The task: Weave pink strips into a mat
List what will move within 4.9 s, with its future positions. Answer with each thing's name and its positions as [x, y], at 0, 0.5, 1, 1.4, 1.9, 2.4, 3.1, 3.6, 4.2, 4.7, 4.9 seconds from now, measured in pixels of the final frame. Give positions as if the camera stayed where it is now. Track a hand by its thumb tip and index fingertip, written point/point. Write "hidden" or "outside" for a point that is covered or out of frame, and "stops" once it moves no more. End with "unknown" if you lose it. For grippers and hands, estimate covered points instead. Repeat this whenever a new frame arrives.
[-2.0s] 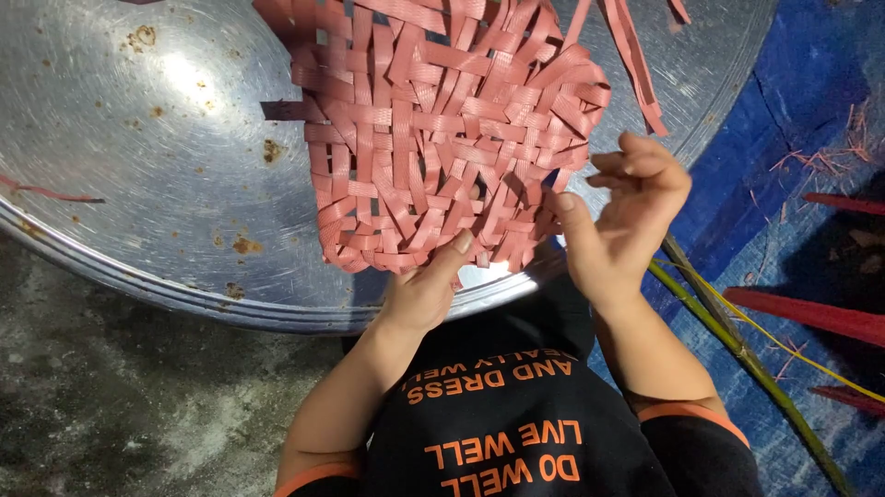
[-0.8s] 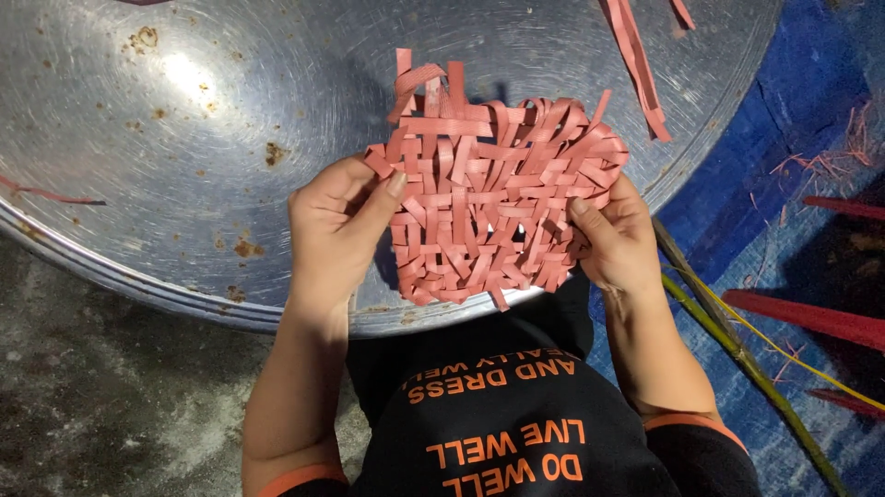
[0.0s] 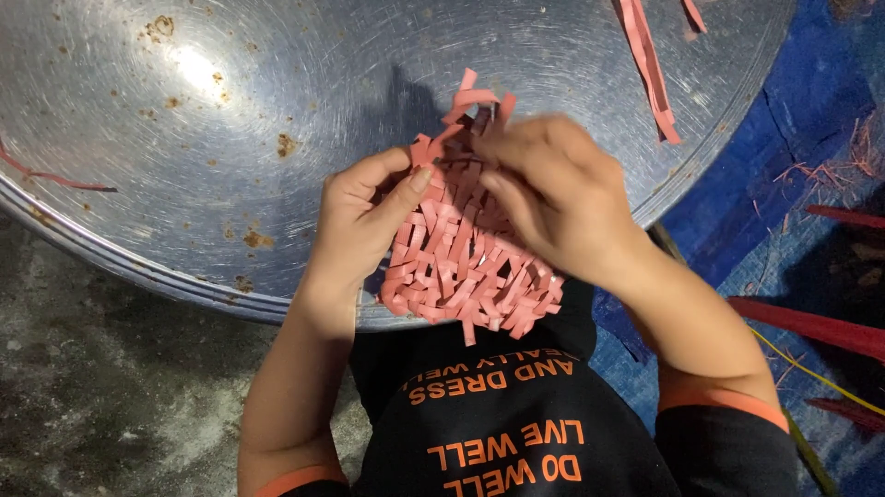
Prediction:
pink woven strip mat: [467, 235] [480, 221] [455, 116] [413, 96] [386, 126] [345, 94] [311, 99] [325, 97] [318, 95] stops
left hand: [429, 175]/[442, 158] [313, 134]/[390, 120] [252, 144]/[359, 66] [363, 157]/[342, 166] [225, 152]/[298, 122] [376, 166]/[407, 141] [440, 175]/[447, 152] [445, 185]/[451, 160] [445, 182]/[448, 166] [444, 183]/[448, 172] [445, 184]/[447, 177]
right hand: [484, 171]/[484, 145] [539, 93]/[543, 93] [620, 46]/[627, 61] [601, 91]/[583, 97] [536, 158]/[538, 150] [463, 175]/[467, 142] [498, 167]/[492, 150] [505, 171]/[513, 150] [469, 221]/[466, 215] [474, 195]/[481, 181] [474, 189]/[486, 186]

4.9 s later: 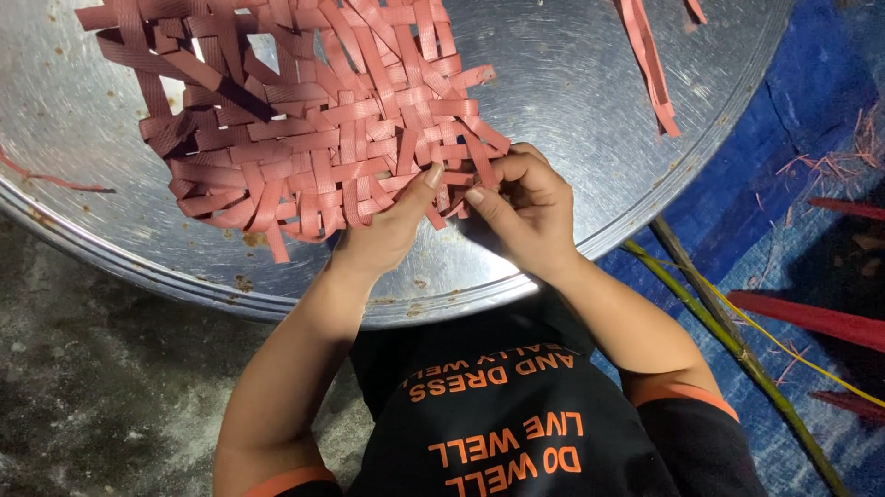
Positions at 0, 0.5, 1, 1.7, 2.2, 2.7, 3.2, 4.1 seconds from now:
pink woven strip mat: [311, 99] [309, 103] [340, 98] [310, 105] [324, 104] [328, 99] [334, 98] [356, 102]
left hand: [442, 184]/[444, 176] [447, 170]/[450, 163] [453, 179]/[456, 173] [454, 185]/[456, 176] [460, 194]/[460, 188] [468, 188]/[467, 176] [473, 195]/[471, 167] [474, 215]/[482, 197]
right hand: [471, 188]/[483, 185] [502, 168]/[507, 172] [534, 138]/[537, 143] [493, 181]/[503, 178] [488, 173]/[501, 170] [496, 162]/[504, 161] [505, 161]/[510, 161] [462, 201]/[481, 199]

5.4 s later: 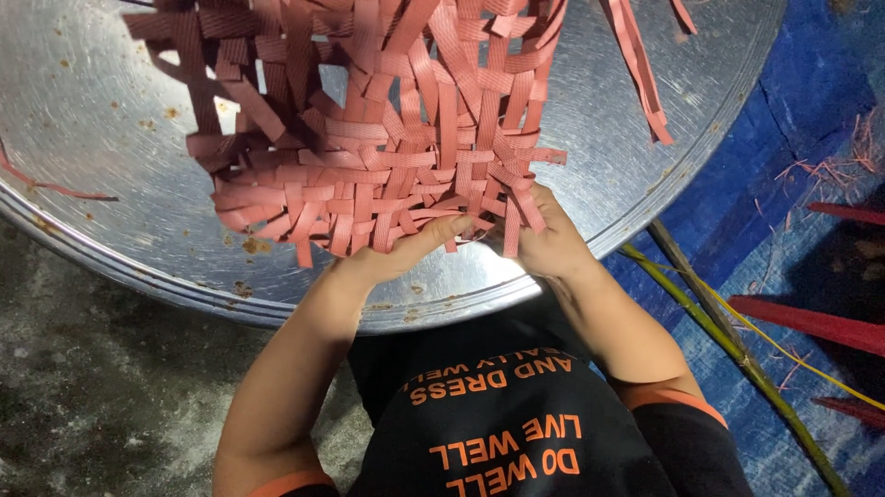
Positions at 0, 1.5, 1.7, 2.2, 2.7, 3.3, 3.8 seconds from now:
pink woven strip mat: [366, 105] [363, 105] [362, 103] [364, 110] [372, 107] [384, 101] [386, 103]
left hand: [466, 220]/[466, 233] [459, 218]/[479, 190] [455, 217]/[478, 191] [452, 215]/[485, 202] [462, 214]/[493, 201] [443, 208]/[474, 199] [426, 206]/[455, 199]
right hand: [471, 206]/[453, 196] [474, 210]/[474, 204] [463, 203]/[469, 208] [473, 208]/[477, 217] [475, 229]/[479, 210] [477, 215]/[490, 219] [470, 225]/[476, 218]

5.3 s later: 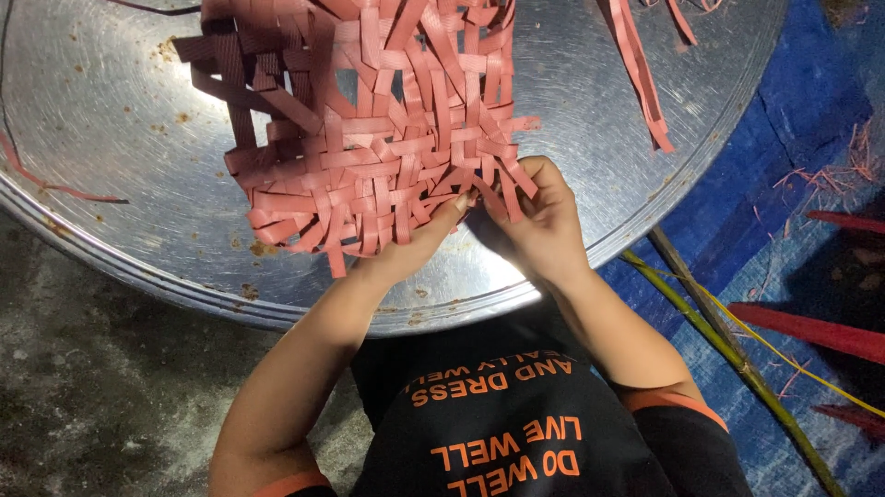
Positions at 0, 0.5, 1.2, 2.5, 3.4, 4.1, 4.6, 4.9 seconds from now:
pink woven strip mat: [371, 104] [346, 101] [359, 96] [371, 95] [368, 86] [330, 91] stops
left hand: [425, 180]/[435, 166] [470, 194]/[459, 168] [468, 204]/[464, 162] [458, 188]/[453, 177] [450, 196]/[459, 172] [436, 168]/[434, 136] [445, 169]/[436, 138] [453, 171]/[450, 143]
right hand: [474, 198]/[496, 181] [462, 201]/[473, 194] [473, 201]/[477, 193] [470, 165]/[475, 176] [463, 162]/[471, 165] [469, 202]/[475, 201] [457, 196]/[462, 199] [462, 192]/[467, 196]

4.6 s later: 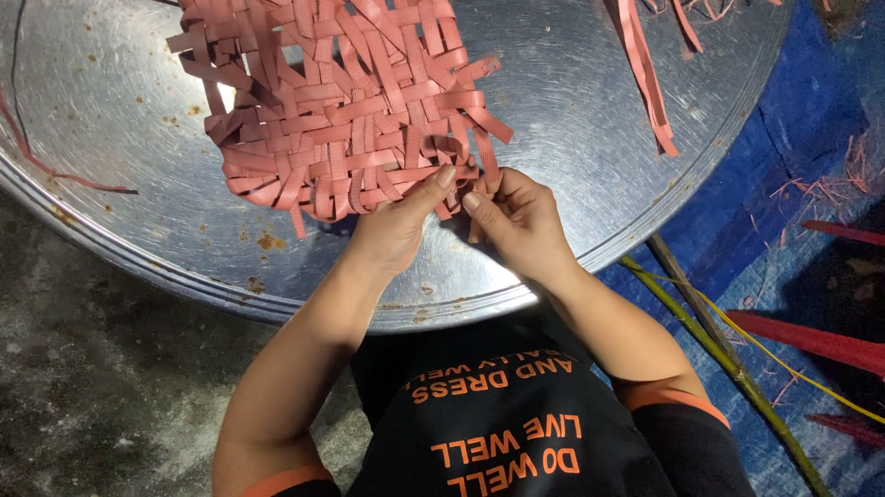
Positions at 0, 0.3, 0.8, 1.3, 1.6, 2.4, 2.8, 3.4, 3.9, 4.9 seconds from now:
left hand: [453, 170]/[445, 140] [462, 173]/[460, 145] [450, 167]/[452, 144] [454, 182]/[456, 157] [466, 183]/[468, 154] [461, 184]/[476, 168] [462, 187]/[471, 157] [470, 190]/[480, 176] [465, 193]/[472, 164] [449, 179]/[460, 213]
right hand: [463, 197]/[468, 201] [469, 194]/[473, 198] [449, 221]/[473, 193] [444, 224]/[488, 183] [456, 211]/[484, 189] [464, 220]/[477, 199] [460, 224]/[470, 211] [466, 231]/[484, 211] [467, 221]/[490, 185] [473, 209]/[488, 190]

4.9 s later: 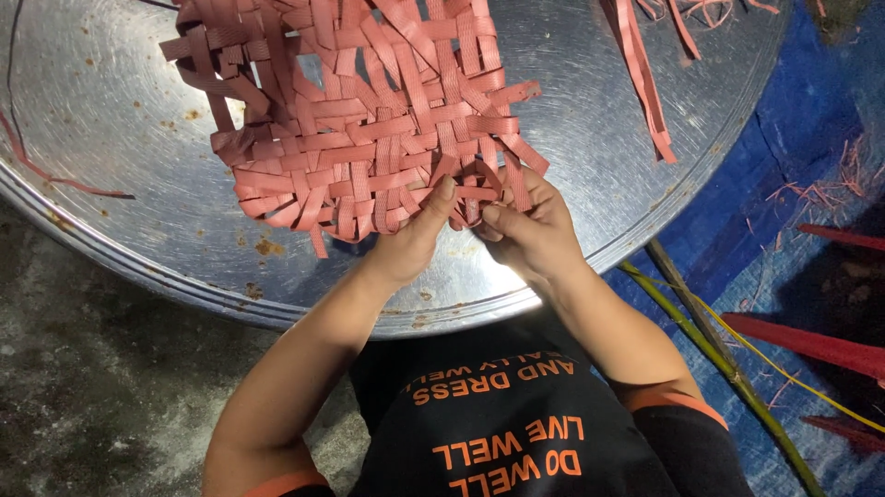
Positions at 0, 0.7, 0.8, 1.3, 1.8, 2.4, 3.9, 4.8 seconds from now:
pink woven strip mat: [353, 99] [382, 86] [376, 83] [373, 85] [373, 91] [377, 89] [343, 112] [364, 98]
left hand: [448, 181]/[459, 214] [445, 193]/[455, 149] [445, 188]/[463, 150] [435, 174]/[457, 145] [453, 178]/[469, 206] [455, 187]/[473, 173] [475, 211]/[460, 169] [475, 206]/[456, 171]
right hand: [473, 210]/[488, 192] [484, 199]/[480, 197] [487, 206]/[484, 199] [469, 228]/[477, 207] [495, 198]/[502, 192] [474, 251]/[478, 207] [502, 196]/[512, 183] [499, 239]/[501, 228]

